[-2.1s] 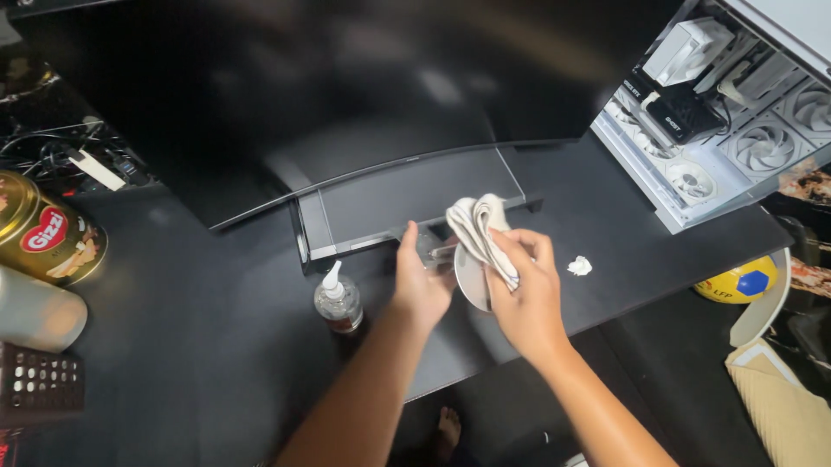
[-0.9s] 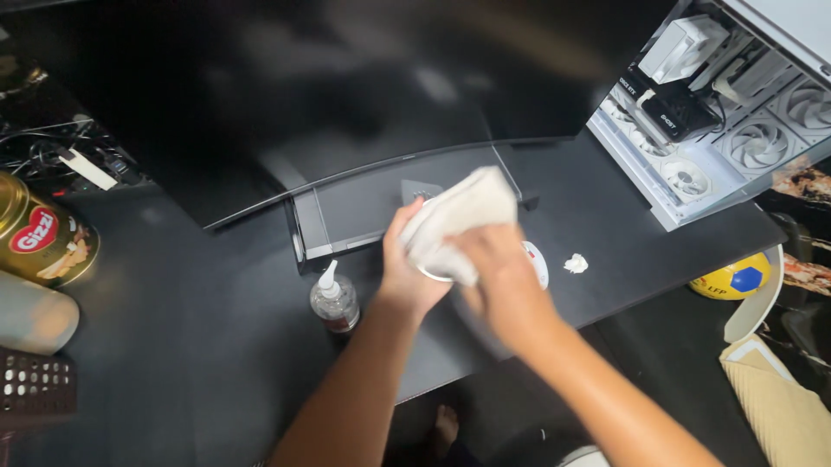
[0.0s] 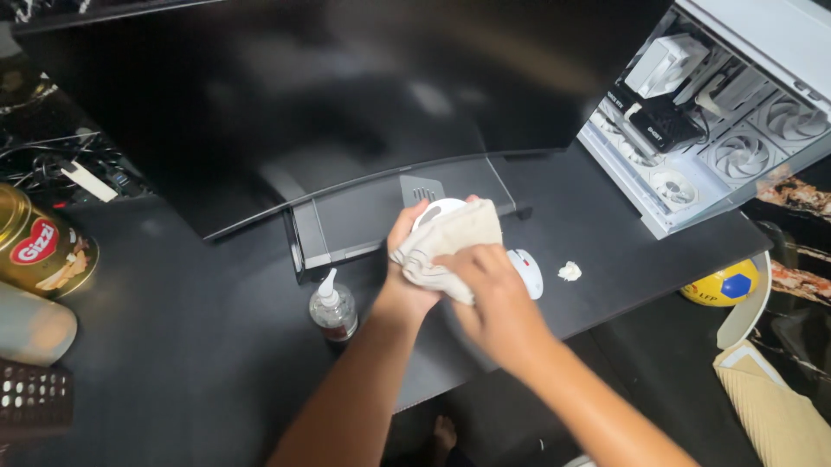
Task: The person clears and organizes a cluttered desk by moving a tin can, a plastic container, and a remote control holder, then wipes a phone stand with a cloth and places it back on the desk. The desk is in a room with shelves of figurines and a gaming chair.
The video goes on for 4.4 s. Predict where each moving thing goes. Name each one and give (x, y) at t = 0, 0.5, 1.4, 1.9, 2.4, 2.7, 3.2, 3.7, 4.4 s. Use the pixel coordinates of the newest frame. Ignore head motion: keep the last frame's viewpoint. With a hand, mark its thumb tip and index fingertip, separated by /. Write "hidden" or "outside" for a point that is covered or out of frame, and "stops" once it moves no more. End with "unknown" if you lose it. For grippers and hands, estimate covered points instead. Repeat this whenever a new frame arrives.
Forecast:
silver folding phone stand: (439, 221) (437, 237) (502, 219) (478, 225) (481, 211) (466, 210) (450, 206) (454, 210) (454, 224)
cream cleaning cloth: (451, 244) (482, 219) (475, 327) (507, 302) (488, 259) (485, 250) (481, 245) (493, 235) (466, 254)
left hand: (429, 194)/(464, 195) (421, 201)/(456, 192) (473, 250)/(496, 233) (472, 240)/(469, 216) (452, 222)/(455, 203) (442, 221)/(442, 203) (427, 224)/(428, 208) (436, 219)/(436, 204) (444, 242)/(448, 228)
right hand: (456, 288)/(432, 265) (499, 263)/(483, 236) (490, 260)/(488, 257) (482, 255)/(508, 246) (481, 309)/(466, 284) (499, 289)/(483, 262) (491, 292)/(470, 272) (508, 266)/(497, 259) (484, 275)/(468, 254)

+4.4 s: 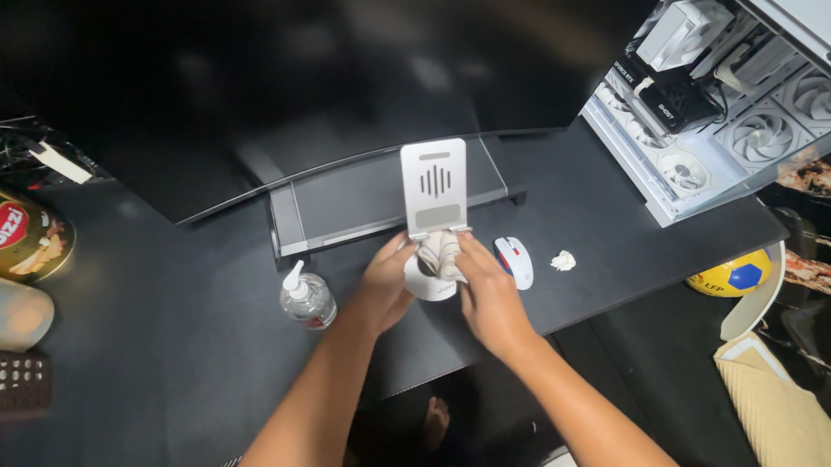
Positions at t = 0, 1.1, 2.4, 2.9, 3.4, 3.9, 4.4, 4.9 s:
silver folding phone stand: (435, 218) (432, 201) (410, 211) (381, 234) (434, 240) (409, 224) (339, 248) (295, 262)
cream cleaning cloth: (441, 254) (444, 234) (489, 242) (444, 294) (438, 302) stops
left hand: (424, 238)/(430, 222) (431, 247)/(437, 231) (404, 245)/(406, 231) (387, 256)/(382, 250) (409, 261)/(416, 248) (373, 234)/(376, 217) (277, 252)/(304, 241) (218, 259)/(253, 240)
right hand: (462, 277)/(445, 254) (461, 258)/(436, 242) (500, 230)/(474, 217) (474, 287)/(480, 276) (441, 239)/(442, 211) (417, 164)/(432, 169) (339, 200)/(354, 197) (274, 220)/(302, 211)

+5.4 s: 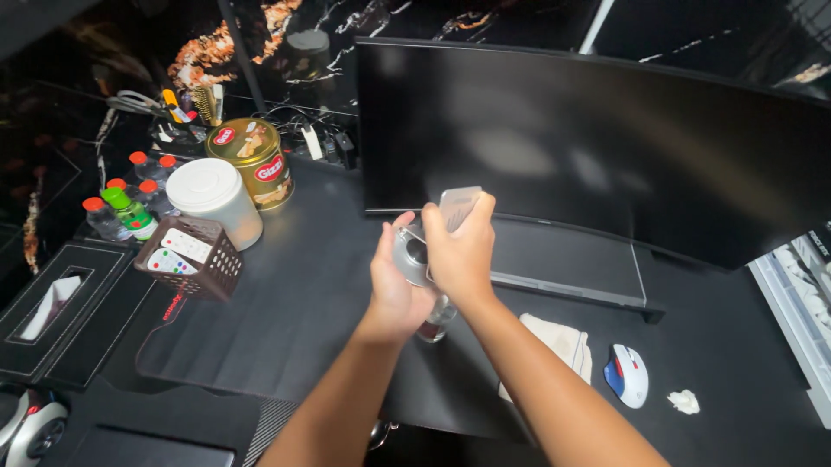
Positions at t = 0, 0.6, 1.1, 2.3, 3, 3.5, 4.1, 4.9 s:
silver folding phone stand: (435, 236) (389, 236) (351, 226) (230, 212) (172, 295) (166, 322) (177, 337) (166, 329)
left hand: (386, 226)/(411, 219) (361, 223)/(391, 220) (318, 212)/(354, 209) (149, 280)/(168, 276) (122, 324)/(140, 317) (119, 352)/(132, 347) (160, 363)/(163, 363) (166, 374)/(161, 360)
right hand: (427, 208)/(460, 205) (351, 172)/(399, 200) (302, 157)/(346, 187) (202, 198)/(229, 199) (127, 310)/(161, 269) (127, 348)/(162, 297) (144, 364)/(173, 317) (141, 354)/(165, 305)

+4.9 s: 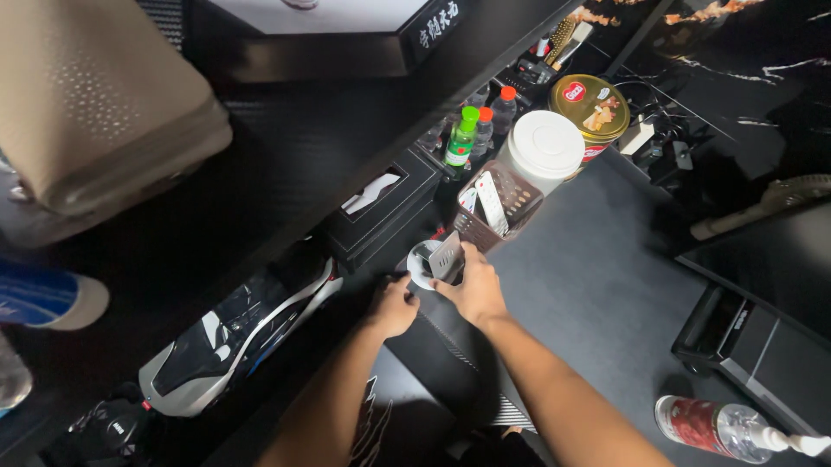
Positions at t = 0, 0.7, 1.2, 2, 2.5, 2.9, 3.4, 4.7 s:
left hand: (415, 298)/(408, 277) (399, 297)/(402, 268) stops
right hand: (432, 286)/(462, 248) (439, 295)/(463, 263) (439, 295)/(466, 263) (442, 294)/(467, 263) (474, 269)/(496, 260) (481, 259)/(502, 249) (480, 245)/(507, 235) (462, 277)/(476, 264)

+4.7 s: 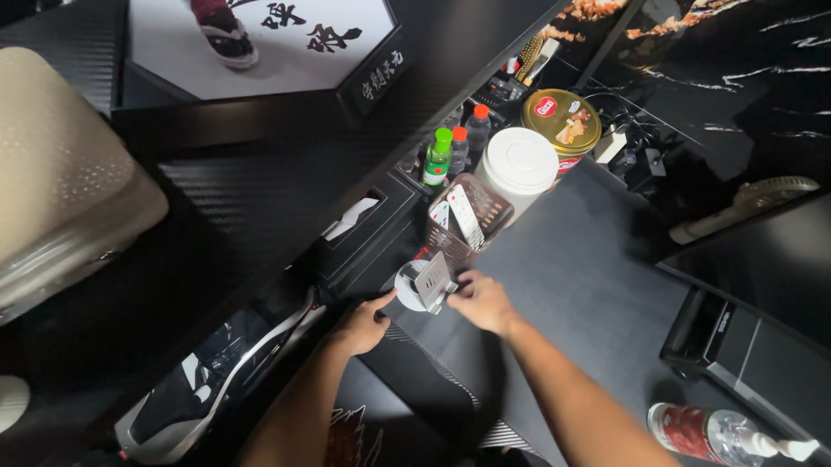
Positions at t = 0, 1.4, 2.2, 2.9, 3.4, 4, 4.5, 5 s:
silver folding phone stand: (427, 283) (428, 282) (468, 293) hidden hidden hidden hidden hidden
left hand: (385, 317)/(394, 292) (385, 321)/(394, 289) (592, 394)/(567, 403) outside outside outside outside unknown
right hand: (446, 298)/(460, 283) (457, 292)/(452, 285) (591, 367)/(584, 389) outside outside outside outside outside

